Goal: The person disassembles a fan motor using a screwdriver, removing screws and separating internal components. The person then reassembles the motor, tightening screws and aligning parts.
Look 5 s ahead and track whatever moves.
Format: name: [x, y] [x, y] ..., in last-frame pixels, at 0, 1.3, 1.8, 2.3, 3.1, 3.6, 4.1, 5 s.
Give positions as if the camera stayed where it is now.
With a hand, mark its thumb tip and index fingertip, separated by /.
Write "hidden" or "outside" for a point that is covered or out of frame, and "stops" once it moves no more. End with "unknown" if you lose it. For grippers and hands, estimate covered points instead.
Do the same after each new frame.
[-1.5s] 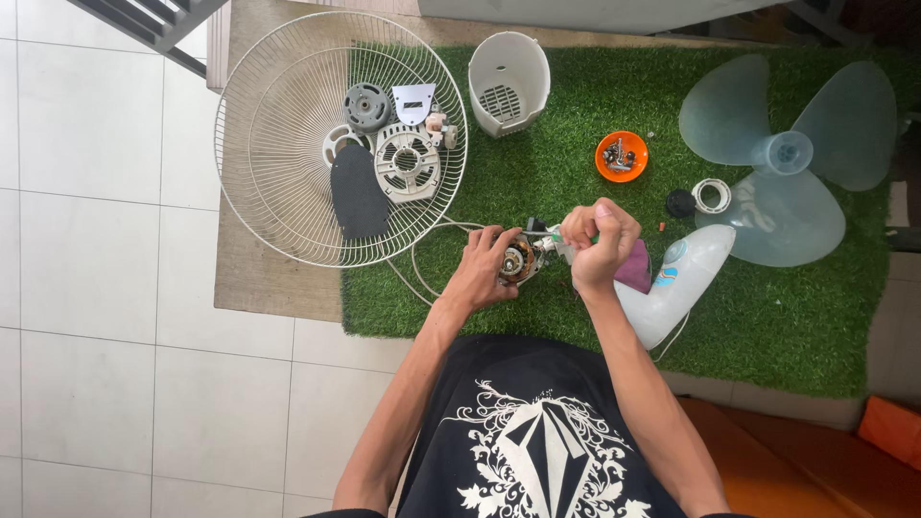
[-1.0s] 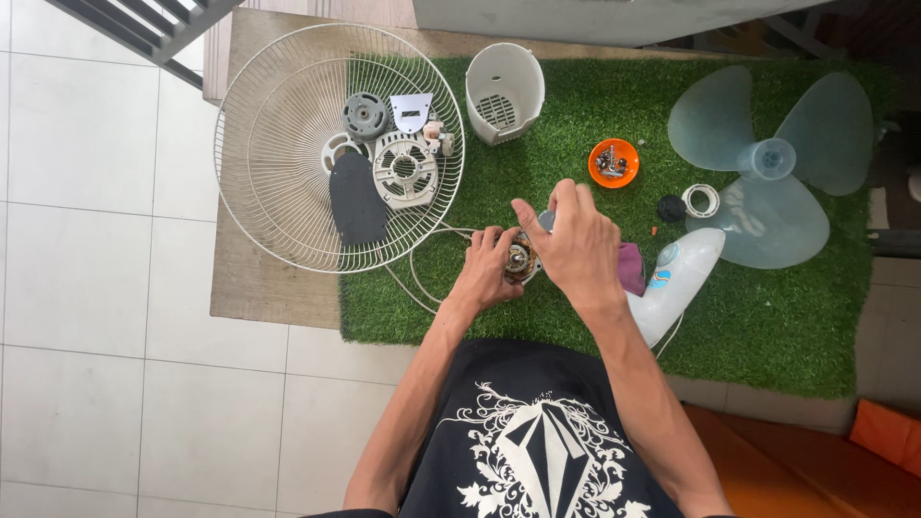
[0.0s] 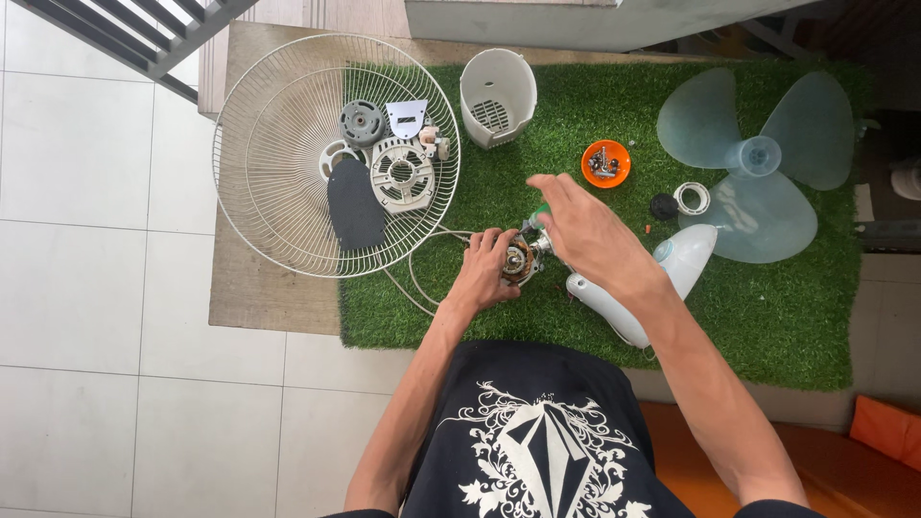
green-handled screwdriver: [538, 219] [545, 221] [554, 223] [499, 172] stops
right hand: [537, 217]/[533, 177] [548, 209]/[571, 202] [559, 211]/[570, 189] [527, 228]/[549, 204] [532, 244]/[537, 233] [530, 244]/[532, 232] [531, 245]/[535, 233] [535, 243]/[542, 233]

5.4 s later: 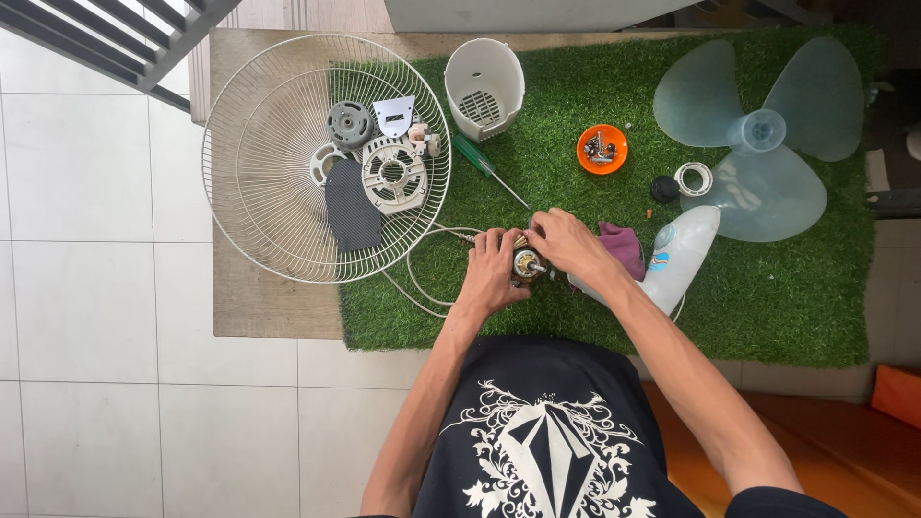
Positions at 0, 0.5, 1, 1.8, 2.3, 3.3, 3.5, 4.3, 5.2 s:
green-handled screwdriver: [491, 173] [491, 173] [487, 166] [570, 197] [571, 206] [582, 223] [581, 221] [563, 226] [558, 213]
right hand: [527, 233]/[540, 232] [539, 212]/[539, 205] [498, 196]/[507, 185] [553, 218]/[557, 207] [550, 221]/[555, 210] [549, 224]/[560, 226] [548, 225]/[558, 227] [535, 229]/[540, 225] [536, 216]/[551, 199]

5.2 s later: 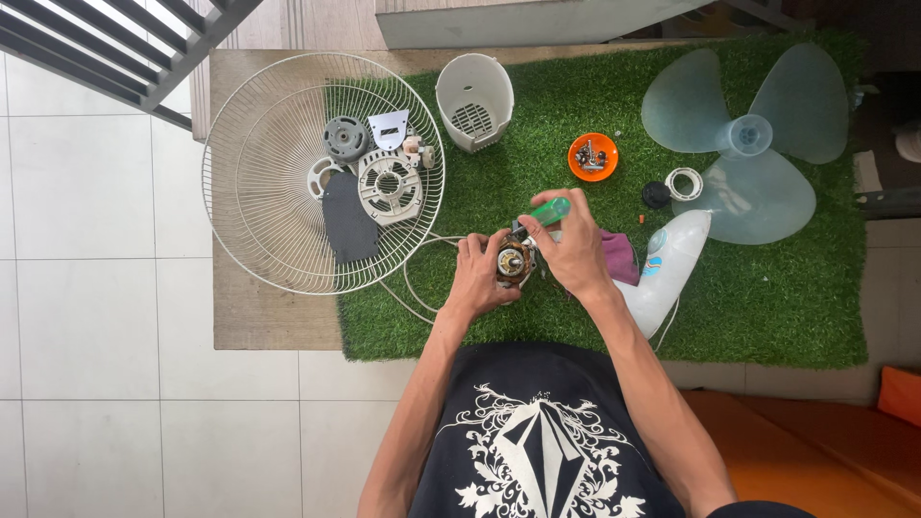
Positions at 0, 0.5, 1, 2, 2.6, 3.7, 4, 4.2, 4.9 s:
green-handled screwdriver: [540, 217] [539, 211] [541, 206] [549, 215] [587, 246] [586, 241] [589, 252] [589, 253] [587, 245]
right hand: [523, 221]/[538, 204] [525, 214]/[545, 192] [533, 206]/[532, 179] [532, 219]/[533, 211] [514, 243]/[520, 236] [519, 246]/[521, 233] [512, 240]/[525, 234] stops

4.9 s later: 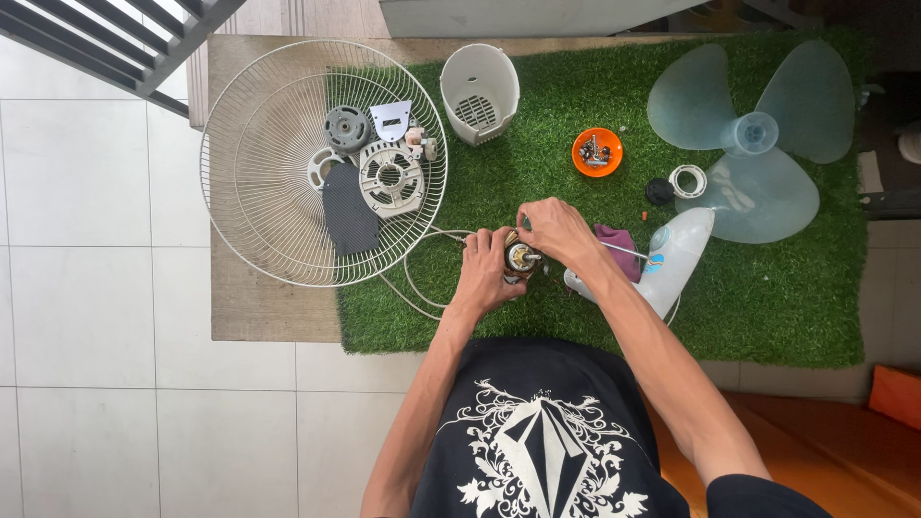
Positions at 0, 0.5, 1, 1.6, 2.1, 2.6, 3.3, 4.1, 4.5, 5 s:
green-handled screwdriver: [591, 240] [589, 224] [582, 204] [590, 226] [576, 237] [571, 241] [588, 212] [593, 220] [577, 221] [565, 217]
right hand: [521, 229]/[525, 224] [524, 236]/[526, 224] [531, 233]/[530, 228] [522, 239]/[524, 227] [513, 230]/[526, 227] [521, 233]/[529, 224] [529, 245]/[529, 225] [532, 232]/[536, 226] [624, 175]/[615, 209] [615, 177]/[602, 212]

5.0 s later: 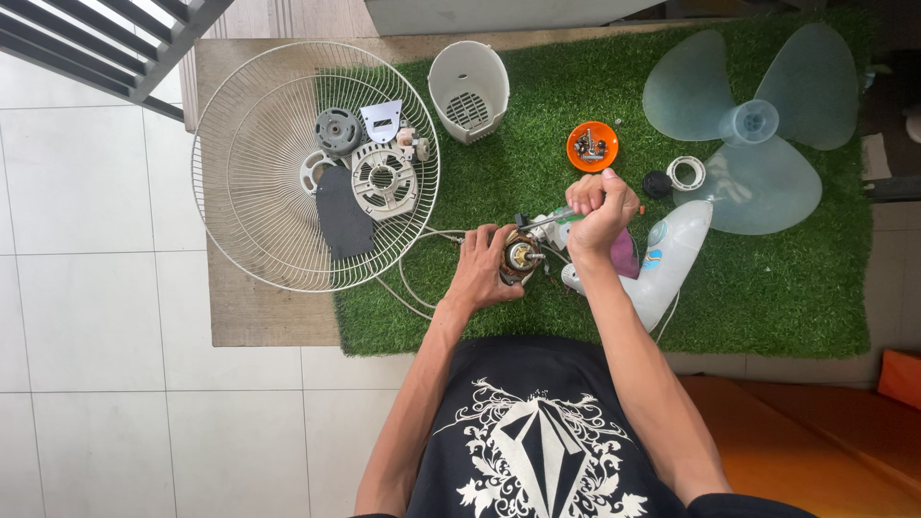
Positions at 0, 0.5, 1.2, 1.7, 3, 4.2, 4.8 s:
green-handled screwdriver: [560, 216] [566, 217] [565, 208] [558, 233] hidden [541, 255] [535, 256]
fan motor with copper windings: [521, 255] [520, 256] [518, 253] [496, 254] [502, 266] [501, 268] [495, 270]
left hand: [516, 290]/[509, 226] [516, 291]/[510, 228] [515, 290]/[508, 227] [492, 290]/[492, 227] [503, 293]/[499, 233] [500, 225]/[496, 220] [493, 228]/[495, 227]
right hand: [609, 174]/[597, 209] [631, 175]/[617, 206] [598, 183]/[604, 202] [582, 222]/[601, 227] [517, 258]/[523, 241] [519, 256]/[524, 248] [507, 257]/[519, 251]

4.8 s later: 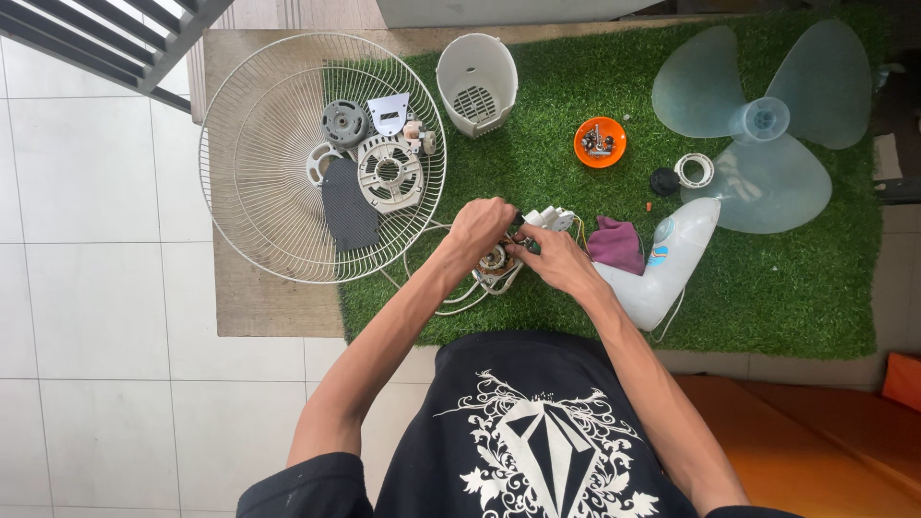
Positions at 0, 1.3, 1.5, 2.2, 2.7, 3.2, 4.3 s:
fan motor with copper windings: [495, 262] [496, 261] [496, 263] [493, 258] [497, 260] [497, 262] [504, 243]
left hand: [494, 220]/[496, 219] [493, 217]/[492, 215] [498, 225]/[490, 217] [491, 220]/[491, 218] [500, 223]/[499, 212] [490, 244]/[496, 223] [496, 219]/[500, 214]
right hand: [507, 248]/[519, 243] [511, 247]/[519, 239] [510, 250]/[518, 240] [509, 247]/[519, 240] [511, 247]/[522, 242] [512, 247]/[524, 229] [543, 214]/[549, 248]

